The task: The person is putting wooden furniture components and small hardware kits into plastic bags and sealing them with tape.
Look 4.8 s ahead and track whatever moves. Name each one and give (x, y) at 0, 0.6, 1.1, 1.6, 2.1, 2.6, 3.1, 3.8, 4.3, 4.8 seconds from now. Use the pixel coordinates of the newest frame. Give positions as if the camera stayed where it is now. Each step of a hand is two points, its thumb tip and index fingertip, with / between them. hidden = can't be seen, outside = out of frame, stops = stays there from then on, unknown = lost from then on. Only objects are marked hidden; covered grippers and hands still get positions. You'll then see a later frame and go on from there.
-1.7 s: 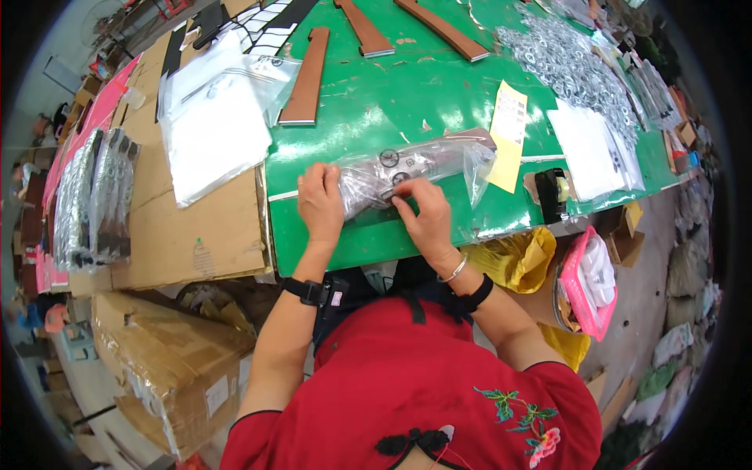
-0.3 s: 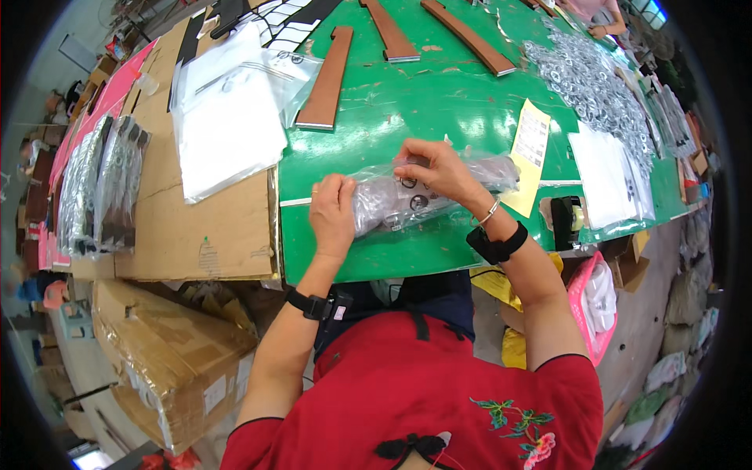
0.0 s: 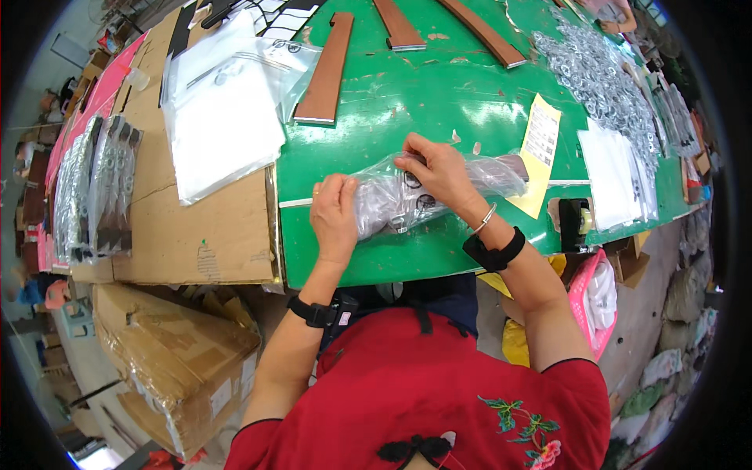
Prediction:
brown wooden parts in clear plastic bag: (432, 190) (428, 173) (431, 162) (429, 174) (436, 160) (430, 155) (417, 149) (412, 150) (407, 144) (404, 146)
strip of clear tape: hidden hidden hidden hidden hidden hidden hidden hidden (569, 258) (561, 241)
left hand: (352, 180)/(350, 187) (346, 156)/(346, 161) (344, 157)/(349, 163) (360, 192)/(341, 154) (367, 196)/(368, 187) (359, 200)/(362, 183) (350, 196)/(356, 178) (359, 216)/(363, 193) (349, 215)/(353, 192) (346, 215)/(349, 192)
right hand: (397, 162)/(412, 158) (396, 145)/(415, 144) (403, 141)/(418, 140) (413, 173)/(424, 168) (406, 163)/(411, 155) (399, 150)/(398, 144) (503, 194)/(506, 181) (568, 224)/(580, 220) (572, 271)/(576, 262) (561, 250)/(558, 248)

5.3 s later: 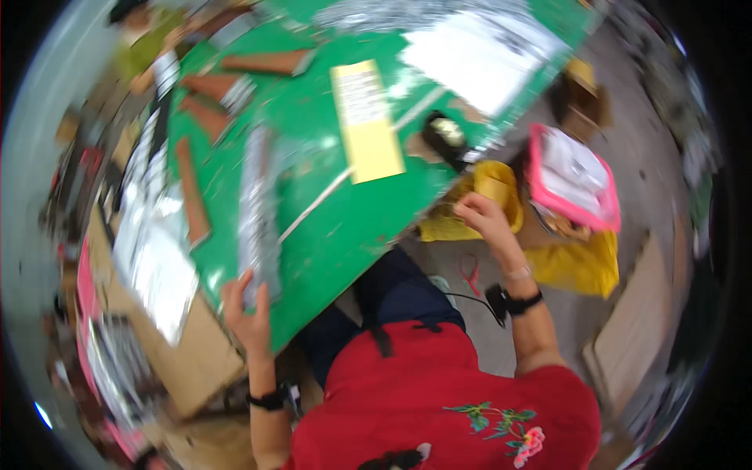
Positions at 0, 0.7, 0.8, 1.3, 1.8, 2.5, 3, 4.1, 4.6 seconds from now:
brown wooden parts in clear plastic bag: (259, 211) (278, 203) (279, 203) (280, 201) (281, 199) (287, 199) (285, 201) (270, 207) (275, 250)
strip of clear tape: (407, 195) (282, 252) (282, 252) (289, 253) (293, 250) (294, 253) (286, 254) hidden hidden
left hand: (264, 289)/(252, 274) (309, 278)/(296, 259) (309, 279)/(295, 258) (312, 276)/(298, 259) (309, 273)/(294, 254) (304, 275)/(289, 259) (298, 279)/(284, 262) (264, 272)/(245, 259) (242, 283)/(211, 256)
right hand: (455, 210)/(458, 216) (276, 257)/(285, 256) (278, 257)/(287, 256) (287, 257)/(297, 257) (293, 253)/(305, 250) (299, 252)/(296, 242) (294, 257)/(282, 240) (282, 267)/(255, 225) (319, 199)/(309, 147)

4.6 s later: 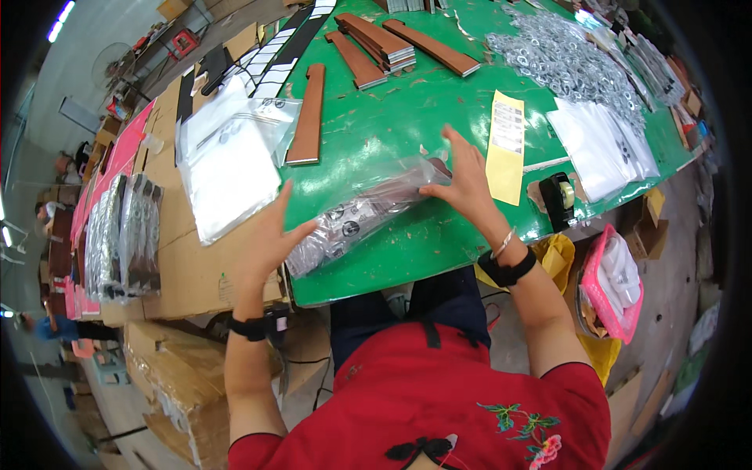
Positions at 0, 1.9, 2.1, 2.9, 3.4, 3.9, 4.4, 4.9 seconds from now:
brown wooden parts in clear plastic bag: (367, 211) (384, 216) (385, 219) (378, 235) (393, 239) (393, 259) (402, 258) (409, 260)
left hand: (315, 227)/(293, 187) (404, 195)/(393, 197) (408, 198)/(398, 199) (413, 201)/(403, 205) (418, 211)/(414, 198) (423, 240)/(425, 237) (425, 255)/(424, 216) (426, 259)/(423, 211)
right hand: (427, 186)/(444, 139) (440, 172)/(441, 169) (443, 174)/(445, 173) (448, 179)/(450, 175) (454, 187)/(460, 187) (455, 210)/(463, 205) (460, 217)/(469, 212) (463, 202)/(458, 183)

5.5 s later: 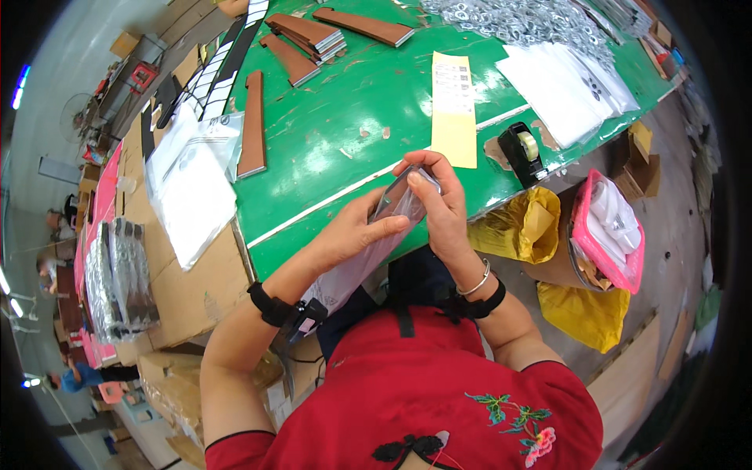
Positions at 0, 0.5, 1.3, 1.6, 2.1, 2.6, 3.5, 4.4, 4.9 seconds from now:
brown wooden parts in clear plastic bag: (364, 253) (380, 247) (402, 233) (408, 235) (427, 228) (422, 229) (463, 203) (425, 200) (387, 221)
strip of clear tape: hidden hidden (545, 177) (535, 181) (538, 188) (530, 178) (520, 181) (555, 171) (508, 178)
left hand: (410, 223)/(404, 193) (423, 208)/(415, 198) (445, 192)/(440, 183) (455, 199)/(443, 186) (478, 202)/(463, 189) (470, 203)/(458, 191) (527, 174)/(494, 157) (477, 182)/(456, 160) (464, 212)/(442, 183)
right hand: (415, 177)/(408, 160) (504, 161)/(496, 148) (548, 180)/(552, 171) (542, 194)/(537, 187) (545, 197)/(538, 192) (530, 185)/(528, 189) (520, 183)/(518, 188) (553, 176)/(552, 182) (442, 142)/(449, 147)

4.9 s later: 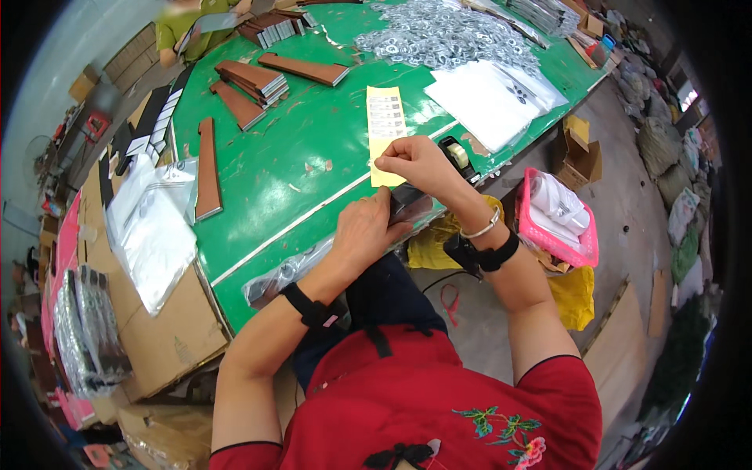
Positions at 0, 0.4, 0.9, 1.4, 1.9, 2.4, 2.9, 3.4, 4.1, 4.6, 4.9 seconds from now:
brown wooden parts in clear plastic bag: (338, 244) (332, 245) (335, 243) (332, 241) (345, 228) (338, 242) (332, 224) (309, 221) (307, 202) stops
strip of clear tape: (444, 187) (394, 202) (403, 209) (405, 212) (390, 201) (388, 202) hidden hidden hidden hidden hidden
left hand: (408, 225)/(384, 202) (401, 223)/(376, 203) (401, 222)/(363, 158) (395, 221)/(384, 160) (381, 202)/(376, 156) (363, 188)/(369, 176) (334, 165)/(346, 159) (336, 177)/(321, 138) (292, 267)/(260, 207) (433, 206)/(450, 155) (432, 198)/(455, 151)
right hand: (379, 164)/(386, 169) (397, 199)/(403, 203) (412, 214)/(411, 219) (414, 215)/(413, 221) (405, 208)/(399, 210) (388, 205)/(396, 208) (369, 177)/(369, 173) (350, 142)/(351, 142) (473, 169)/(486, 151) (458, 179)/(469, 161) (477, 183)/(482, 171)

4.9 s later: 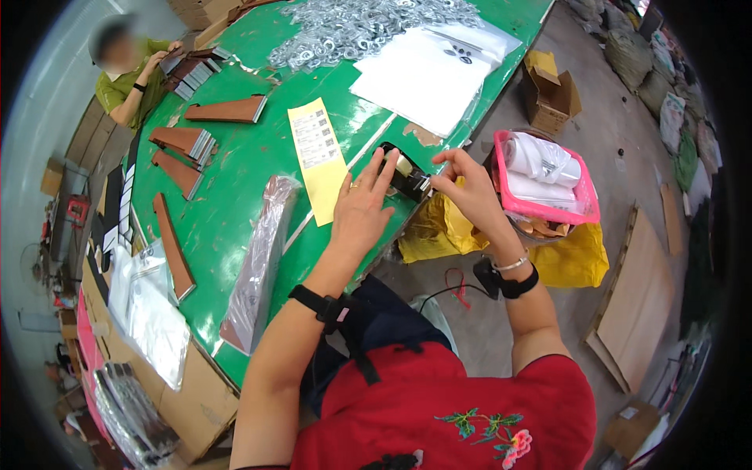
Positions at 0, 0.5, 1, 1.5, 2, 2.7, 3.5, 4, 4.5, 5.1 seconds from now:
brown wooden parts in clear plastic bag: (259, 263) (259, 263) (259, 263) (259, 263) (259, 263) (284, 263) (296, 273) (298, 272) (295, 272) (274, 274)
strip of clear tape: (428, 181) (431, 185) (427, 193) (423, 189) (380, 218) (304, 270) (302, 262) (305, 262) (311, 264) hidden
left hand: (391, 212)/(398, 155) (392, 222)/(415, 177) (391, 223)/(417, 182) (391, 216)/(420, 182) (264, 261)/(224, 233) (299, 282)/(271, 266) (309, 288)/(298, 276) (310, 287)/(291, 266) (308, 287)/(291, 266) (268, 268)/(274, 258)
right hand: (434, 182)/(437, 165) (447, 192)/(440, 189) (436, 195)/(433, 193) (425, 201)/(428, 203) (376, 241)/(378, 246) (304, 266)/(308, 269) (301, 257)/(309, 259) (305, 260)/(317, 259) (315, 267)/(320, 244) (286, 261)/(291, 246)

